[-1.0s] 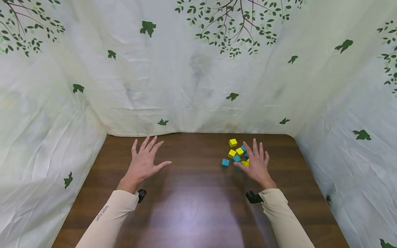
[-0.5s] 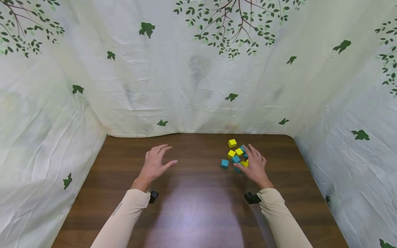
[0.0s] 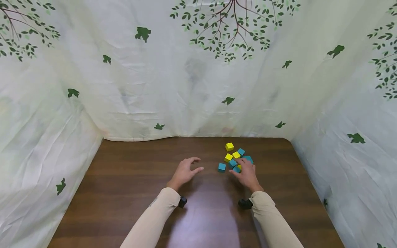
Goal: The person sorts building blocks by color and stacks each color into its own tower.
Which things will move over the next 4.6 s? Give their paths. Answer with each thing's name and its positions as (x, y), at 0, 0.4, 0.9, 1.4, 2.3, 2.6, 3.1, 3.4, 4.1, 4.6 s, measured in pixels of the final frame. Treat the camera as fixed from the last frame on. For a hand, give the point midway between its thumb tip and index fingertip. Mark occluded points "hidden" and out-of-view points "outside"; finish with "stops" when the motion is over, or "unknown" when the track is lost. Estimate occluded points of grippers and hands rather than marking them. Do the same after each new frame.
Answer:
blue cube block: (221, 167) (221, 167) (222, 168) (221, 170) (196, 172) (178, 174) (166, 175) stops
left hand: (196, 164) (209, 166) (217, 168) (215, 170) (190, 172) (172, 174) (160, 177) stops
right hand: (226, 165) (221, 168) (220, 170) (218, 170) (193, 173) (175, 174) (163, 177) (163, 177) (170, 177) (198, 170)

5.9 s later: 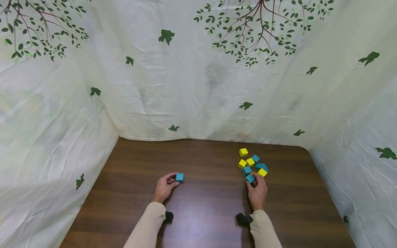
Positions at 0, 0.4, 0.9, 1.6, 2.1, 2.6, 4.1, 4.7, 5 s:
blue cube block: (250, 178) (249, 179) (246, 179) (229, 180) (204, 179) (192, 178) (186, 177) stops
right hand: (244, 177) (242, 178) (241, 179) (223, 179) (198, 179) (187, 178) (183, 177) (221, 170) (237, 166)

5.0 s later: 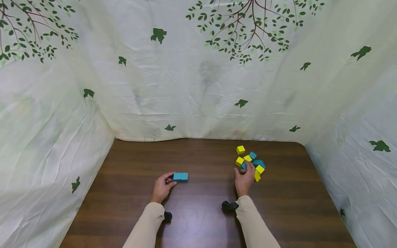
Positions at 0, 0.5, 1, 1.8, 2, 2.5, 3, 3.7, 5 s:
blue cube block: (244, 167) (245, 166) (245, 166) (241, 168) (239, 170) (220, 173) (201, 170) (182, 171) (176, 174)
right hand: (234, 164) (238, 165) (240, 167) (237, 169) (234, 171) (216, 173) (196, 170) (178, 171) (172, 174)

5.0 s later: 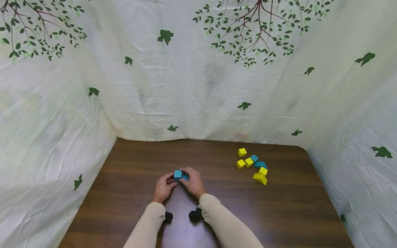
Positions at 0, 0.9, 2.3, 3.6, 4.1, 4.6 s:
blue cube block: (254, 158) (254, 158) (253, 159) (255, 157) (242, 161) (225, 168)
right hand: (174, 174) (214, 166) (249, 159) (250, 158) (237, 161) (220, 168)

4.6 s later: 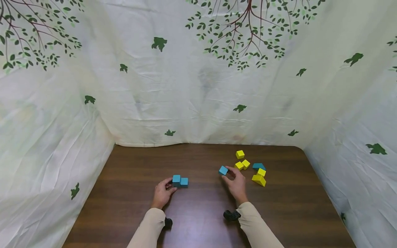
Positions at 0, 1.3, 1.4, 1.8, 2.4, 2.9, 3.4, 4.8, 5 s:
blue cube block: (223, 171) (189, 178) (188, 178) (184, 179) stops
right hand: (218, 171) (185, 178) (184, 178) (181, 178) (180, 179) (187, 179) (233, 164) (254, 166) (254, 167)

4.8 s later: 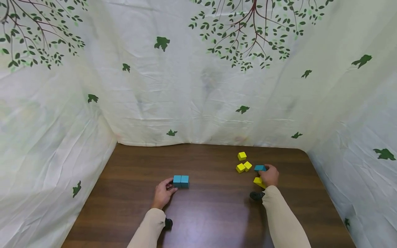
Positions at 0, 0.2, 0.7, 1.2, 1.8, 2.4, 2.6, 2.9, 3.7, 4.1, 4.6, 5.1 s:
blue triangular block: (261, 168) (261, 169) (261, 169) (261, 168) (253, 162) (234, 167) (227, 169) (214, 171) (189, 174) (182, 177) stops
right hand: (256, 168) (257, 169) (257, 169) (256, 167) (248, 162) (230, 167) (222, 169) (209, 170) (184, 173) (177, 176) stops

